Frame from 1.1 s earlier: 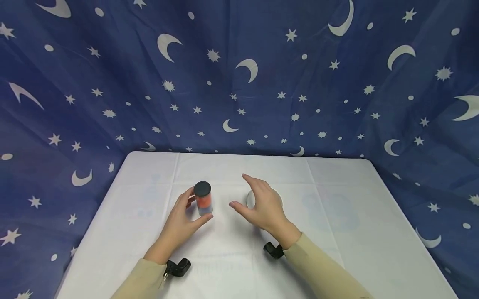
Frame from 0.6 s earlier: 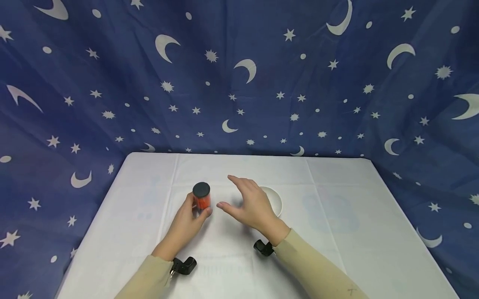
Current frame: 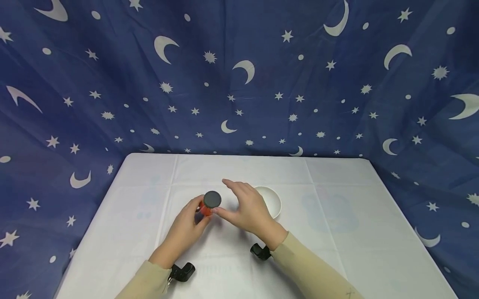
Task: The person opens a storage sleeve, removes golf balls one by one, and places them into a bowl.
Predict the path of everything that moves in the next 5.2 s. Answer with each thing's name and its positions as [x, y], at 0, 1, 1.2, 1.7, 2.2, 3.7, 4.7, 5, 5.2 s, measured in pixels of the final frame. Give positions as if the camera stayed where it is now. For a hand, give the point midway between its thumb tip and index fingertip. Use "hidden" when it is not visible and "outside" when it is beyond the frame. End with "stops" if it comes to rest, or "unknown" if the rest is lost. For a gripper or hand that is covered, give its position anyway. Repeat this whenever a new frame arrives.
clear plastic storage sleeve: [207, 209] [209, 213] [207, 213] [208, 213] [209, 219] stops
black round cap: [212, 199] [221, 203] [220, 204] [223, 208] [224, 217] [224, 217] [224, 211] stops
orange golf ball: [209, 208] [213, 208] [211, 209] [213, 211] [215, 217] [214, 218] [214, 214] stops
blue golf ball: [200, 217] hidden hidden hidden hidden hidden [196, 227] stops
left hand: [209, 207] [212, 210] [212, 213] [210, 212] [209, 217] stops
right hand: [218, 195] [218, 206] [217, 206] [218, 209] [224, 223] [223, 222] [223, 214] [223, 213] [227, 213]

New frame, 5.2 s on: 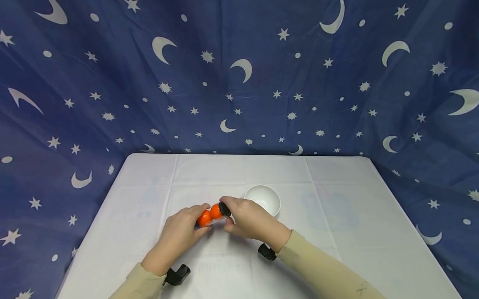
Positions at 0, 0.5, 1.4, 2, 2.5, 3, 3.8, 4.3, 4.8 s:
black round cap: [225, 209] [225, 208] [228, 215] [230, 207] [246, 198] [257, 209] [247, 243] [248, 240] [252, 242]
right hand: [225, 211] [224, 208] [227, 219] [231, 210] [244, 199] [256, 210] [246, 244] [246, 240] [249, 240]

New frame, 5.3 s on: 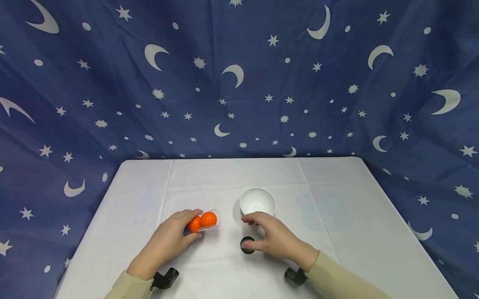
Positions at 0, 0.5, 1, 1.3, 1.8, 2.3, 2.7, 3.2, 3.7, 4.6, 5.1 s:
orange golf ball: [209, 219] [212, 221] [218, 224] [219, 225] [219, 224] [219, 222] [220, 222] [219, 221] [226, 221] [232, 220] [246, 205]
orange golf ball: [195, 224] [198, 225] [204, 227] [206, 228] [205, 227] [205, 225] [205, 223] [205, 221] [209, 221] [206, 221] [201, 222]
left hand: [201, 223] [205, 224] [210, 228] [211, 228] [211, 228] [209, 224] [208, 222] stops
right hand: [241, 233] [236, 221] [225, 223] [224, 223] [225, 225] [226, 225] [226, 226] [225, 225] [225, 224] [232, 222] [246, 207]

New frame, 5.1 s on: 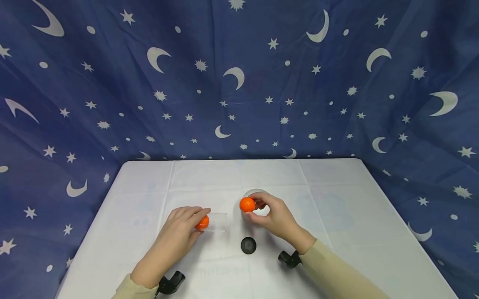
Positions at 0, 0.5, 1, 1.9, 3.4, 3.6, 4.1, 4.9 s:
right hand: [246, 208] [250, 204] [246, 202] [250, 200] [231, 221] [230, 222] [226, 223] [226, 224]

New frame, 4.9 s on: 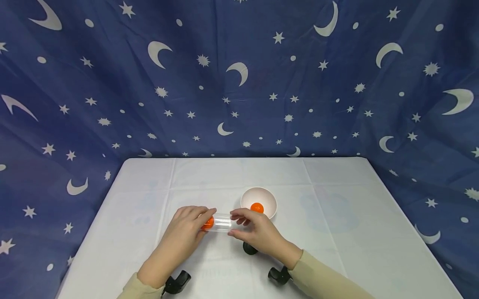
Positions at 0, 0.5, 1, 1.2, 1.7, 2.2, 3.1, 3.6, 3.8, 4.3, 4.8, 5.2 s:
orange golf ball: [207, 223] [208, 222] [217, 220] [228, 221] [228, 219] [228, 219] [244, 206] [252, 198] [252, 196] [249, 197] [249, 198] [256, 201]
right hand: [228, 224] [228, 224] [227, 223] [227, 222] [227, 221] [228, 221] [244, 209] [251, 199] [251, 198] [247, 199] [247, 200] [250, 196]

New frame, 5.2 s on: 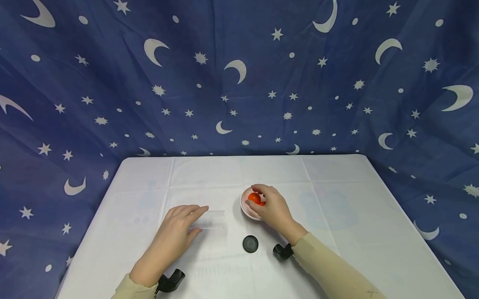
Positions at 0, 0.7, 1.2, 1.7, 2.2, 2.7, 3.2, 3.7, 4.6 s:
blue golf ball: hidden hidden hidden hidden hidden hidden hidden [216, 219] [247, 205]
right hand: [249, 195] [243, 203] [236, 214] [231, 221] [228, 222] [227, 222] [225, 223] [225, 221] [246, 208]

